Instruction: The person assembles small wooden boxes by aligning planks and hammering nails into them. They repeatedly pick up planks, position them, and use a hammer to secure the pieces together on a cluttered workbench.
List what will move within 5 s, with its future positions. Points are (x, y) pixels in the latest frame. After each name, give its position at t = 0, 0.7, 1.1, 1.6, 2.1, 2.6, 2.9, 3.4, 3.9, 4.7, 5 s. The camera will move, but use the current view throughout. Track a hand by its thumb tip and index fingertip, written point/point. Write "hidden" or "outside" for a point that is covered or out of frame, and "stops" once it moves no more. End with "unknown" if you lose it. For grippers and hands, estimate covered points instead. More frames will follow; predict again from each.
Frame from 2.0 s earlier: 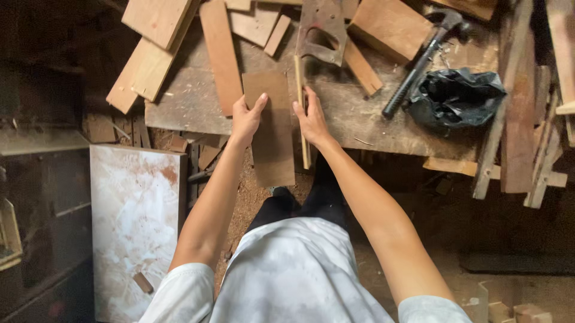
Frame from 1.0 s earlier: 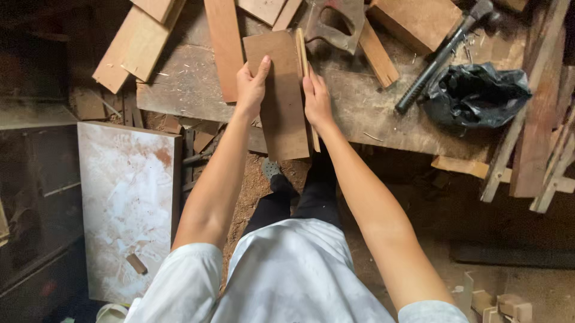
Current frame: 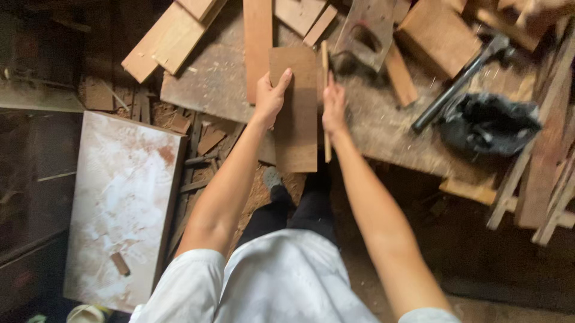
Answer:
thin light wooden plank: (326, 101) (350, 89) (349, 89) (352, 89) (354, 88) (355, 88) (356, 84) (356, 77) (357, 70) (363, 65) (359, 66)
left hand: (290, 73)/(293, 72) (299, 73)/(301, 71) (296, 72)/(298, 76) (296, 73)/(298, 75) (296, 73)/(297, 77) (296, 73)/(298, 75) (298, 72)/(299, 75) (296, 77)/(300, 80) (287, 74)/(300, 80) (294, 60)/(295, 67) (290, 61)/(290, 67)
right hand: (330, 90)/(332, 76) (326, 102)/(325, 87) (323, 102)/(323, 86) (324, 101)/(322, 85) (322, 101)/(322, 85) (322, 101)/(321, 86) (323, 101)/(320, 86) (323, 99)/(317, 88) (324, 122)/(322, 93) (317, 101)/(320, 84) (319, 101)/(318, 84)

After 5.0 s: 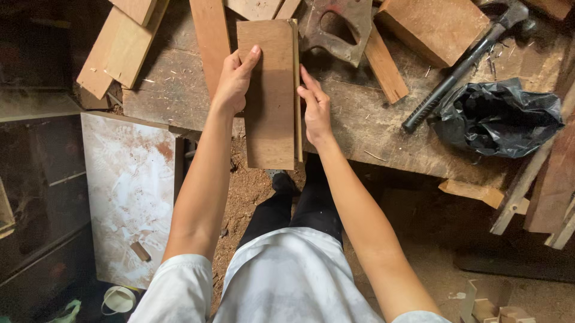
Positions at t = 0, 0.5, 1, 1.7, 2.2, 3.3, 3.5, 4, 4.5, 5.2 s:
wide brown plank: (268, 95) (270, 96) (273, 99) (268, 101) (264, 95) (246, 84) (232, 68) (216, 52) (203, 29) (213, 13)
thin light wooden plank: (297, 92) (297, 93) (292, 84) (292, 84) (292, 84) (271, 70) (274, 66) (271, 5) outside outside
claw hammer with black grip: (464, 66) (464, 66) (464, 66) (474, 69) (364, 71) (432, 29) stops
left hand: (258, 48)/(263, 52) (259, 48)/(264, 50) (266, 51)/(270, 53) (256, 53)/(260, 56) (253, 52)/(254, 54) (234, 41)/(233, 42) (220, 19)/(221, 18) (198, 1)/(203, 4) outside outside
right hand: (300, 89)/(297, 69) (299, 91)/(298, 72) (419, 82)/(442, 68) (450, 70)/(458, 68) (356, 91)/(366, 92) (288, 81)/(313, 64) (280, 76)/(321, 51) (312, 21)/(339, 2) (271, 34)/(272, 16) outside

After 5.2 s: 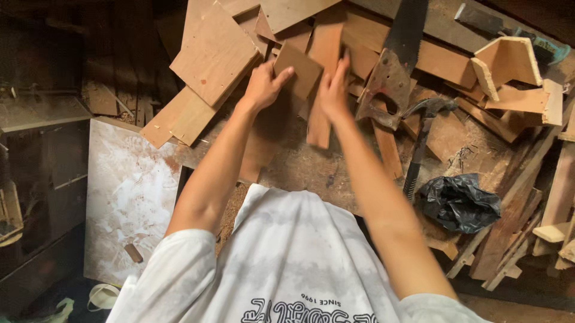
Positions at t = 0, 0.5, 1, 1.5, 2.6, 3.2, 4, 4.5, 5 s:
wide brown plank: (280, 100) (276, 127) (273, 123) (286, 100) (297, 122) (309, 131) stops
thin light wooden plank: (324, 83) (321, 118) (327, 100) (337, 98) (333, 134) (327, 141) stops
claw hammer with black grip: (420, 146) (420, 146) (420, 146) (420, 146) (420, 146) (420, 146) (420, 146) (423, 150) (347, 141)
left hand: (292, 71)/(287, 70) (294, 95)/(290, 95) (284, 87)/(284, 91) (276, 66)/(285, 67) (297, 83)/(295, 89) (317, 93)/(315, 96) (316, 93)/(317, 95) stops
right hand: (328, 74)/(345, 52) (325, 103)/(337, 89) (330, 89)/(339, 76) (334, 88)/(355, 71) (336, 115)/(347, 109) (336, 121)/(334, 114) (338, 123)/(334, 109) (414, 152)/(435, 139) (333, 128)/(341, 131)

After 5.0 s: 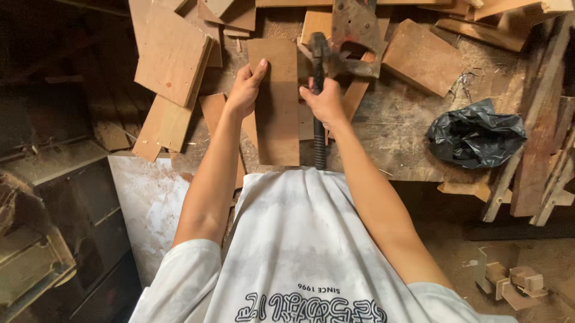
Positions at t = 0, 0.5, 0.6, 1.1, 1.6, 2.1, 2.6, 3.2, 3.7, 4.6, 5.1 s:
claw hammer with black grip: (319, 99) (316, 99) (316, 100) (317, 100) (316, 100) (315, 100) (316, 100) (316, 100) (317, 101) (326, 98) (325, 75)
left hand: (263, 61)/(272, 61) (266, 65)/(276, 74) (259, 60)/(272, 70) (258, 60)/(269, 61) (259, 59)/(269, 61) (260, 60)/(268, 61) (258, 63)/(267, 62) (258, 64)/(266, 64) (259, 63)/(265, 63) (261, 62)/(263, 68) (257, 60)/(262, 62)
right hand: (301, 89)/(310, 90) (296, 90)/(307, 92) (293, 93)/(311, 92) (294, 92)/(313, 95) (298, 88)/(312, 95) (298, 89)/(312, 95) (297, 89)/(312, 96) (297, 89)/(311, 95) (297, 90)/(312, 96) (310, 78)/(315, 81) (304, 66)/(316, 69)

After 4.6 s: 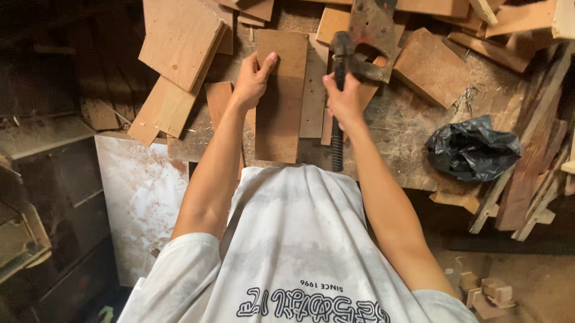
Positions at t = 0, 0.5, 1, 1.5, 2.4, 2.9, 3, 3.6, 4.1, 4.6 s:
claw hammer with black grip: (339, 99) (342, 75) (322, 64) (324, 61) (327, 63) (326, 63) (327, 64) (328, 63) (345, 70) (334, 84)
right hand: (324, 76)/(329, 80) (321, 63)/(332, 68) (302, 51)/(313, 47) (303, 51)/(314, 40) (302, 54)/(309, 38) (301, 56)/(308, 40) (302, 55)/(308, 40) (303, 57)/(309, 39) (330, 56)/(337, 62) (317, 68)/(327, 80)

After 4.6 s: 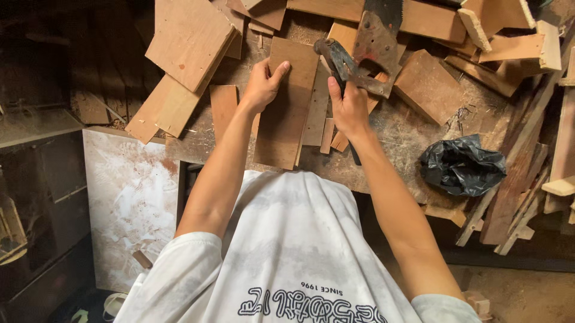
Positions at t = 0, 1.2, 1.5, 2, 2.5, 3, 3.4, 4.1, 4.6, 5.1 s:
claw hammer with black grip: (345, 97) (344, 72) (346, 74) (345, 76) (351, 78) (347, 100) (344, 93) (345, 91) (346, 95) (349, 92)
right hand: (331, 80)/(338, 92) (322, 71)/(332, 60) (322, 72)/(327, 59) (323, 71)/(333, 64) (331, 73)/(341, 63) (335, 87)/(340, 85) (331, 84)/(339, 74) (330, 82)/(336, 72) (330, 79)/(332, 91) (342, 84)/(341, 86)

